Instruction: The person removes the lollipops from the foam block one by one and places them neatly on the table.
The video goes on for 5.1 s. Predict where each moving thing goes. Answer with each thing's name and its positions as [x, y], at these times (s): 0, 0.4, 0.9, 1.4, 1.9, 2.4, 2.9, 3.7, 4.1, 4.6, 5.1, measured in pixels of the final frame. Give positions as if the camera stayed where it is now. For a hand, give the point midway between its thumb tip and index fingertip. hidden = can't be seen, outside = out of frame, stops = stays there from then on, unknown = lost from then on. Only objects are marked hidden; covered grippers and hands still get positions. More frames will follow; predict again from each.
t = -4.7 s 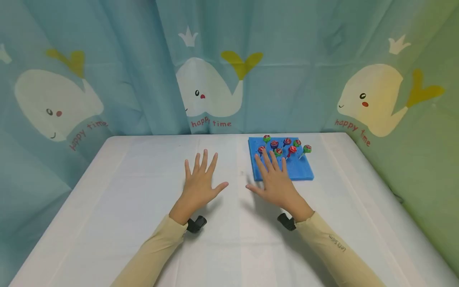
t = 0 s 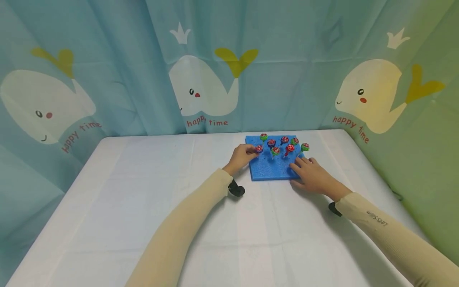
purple lollipop: [259, 150] [258, 149] [256, 145] [242, 147] [224, 147] [186, 144] [144, 147] [143, 161] [144, 162] stops
left hand: [258, 153] [259, 152] [258, 149] [245, 151] [225, 152] [187, 150] [144, 153] [139, 166] [140, 168] stops

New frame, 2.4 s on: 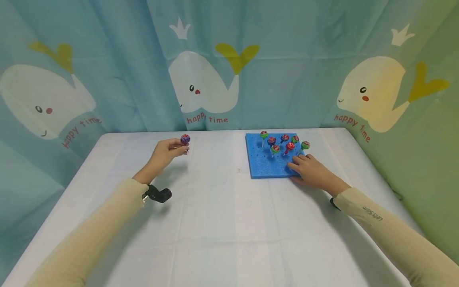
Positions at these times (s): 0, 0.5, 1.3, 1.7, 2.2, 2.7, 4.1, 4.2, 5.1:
purple lollipop: [185, 140] [143, 144] [143, 157] [144, 159] [145, 159] [147, 159] hidden hidden [147, 159]
left hand: [187, 147] [144, 149] [138, 162] [140, 164] [139, 164] [143, 165] [164, 138] [175, 137] [251, 144]

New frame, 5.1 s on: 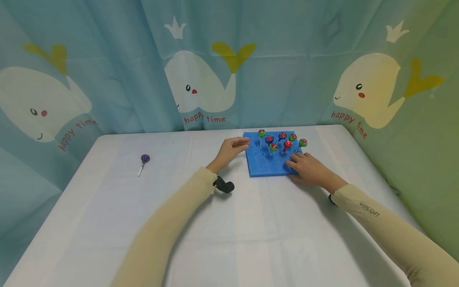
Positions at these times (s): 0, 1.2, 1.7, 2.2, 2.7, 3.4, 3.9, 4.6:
green lollipop: [273, 148] [274, 149] [273, 149] [272, 147] [270, 144] [263, 146] [241, 145] [186, 144]
left hand: [249, 143] [273, 150] [272, 151] [272, 149] [272, 150] [263, 153] [243, 154] [187, 153]

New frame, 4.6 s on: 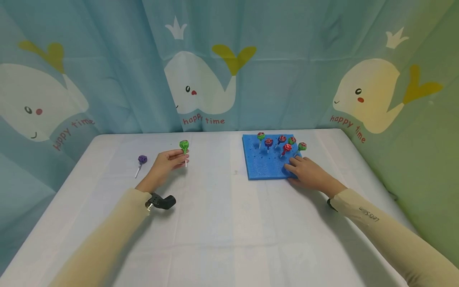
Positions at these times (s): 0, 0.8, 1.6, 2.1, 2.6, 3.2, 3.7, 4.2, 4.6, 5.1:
green lollipop: [184, 146] [156, 157] [155, 160] stops
left hand: [186, 154] [155, 165] [152, 168] [150, 168] [150, 169] [148, 160] [165, 154] [187, 150] [206, 145] [229, 136]

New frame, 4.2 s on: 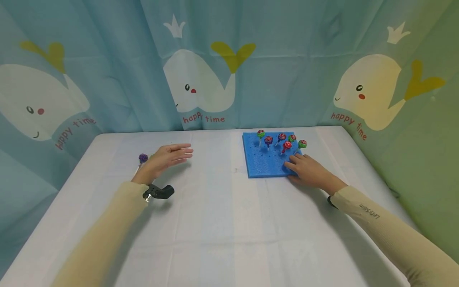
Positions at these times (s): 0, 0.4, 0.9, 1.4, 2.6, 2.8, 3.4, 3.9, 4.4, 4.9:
green lollipop: [261, 134] [261, 134] [261, 134] [261, 134] [261, 135] [260, 135] [261, 135] [258, 130] [253, 131] [243, 130]
left hand: [187, 148] [206, 143] [228, 134] [245, 130] [260, 136] [261, 137] [261, 137] [259, 133] [254, 133] [243, 134]

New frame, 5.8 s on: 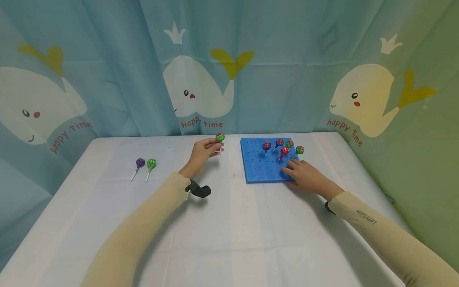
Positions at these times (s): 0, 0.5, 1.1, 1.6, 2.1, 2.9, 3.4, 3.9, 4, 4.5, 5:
green lollipop: [220, 138] [199, 141] [177, 146] [168, 153] [162, 161] [163, 165] [164, 165] [164, 166] [164, 165] [164, 165] hidden
left hand: [220, 143] [199, 146] [176, 153] [166, 160] [160, 167] [159, 171] [160, 170] [160, 171] [160, 170] [158, 166] [170, 156]

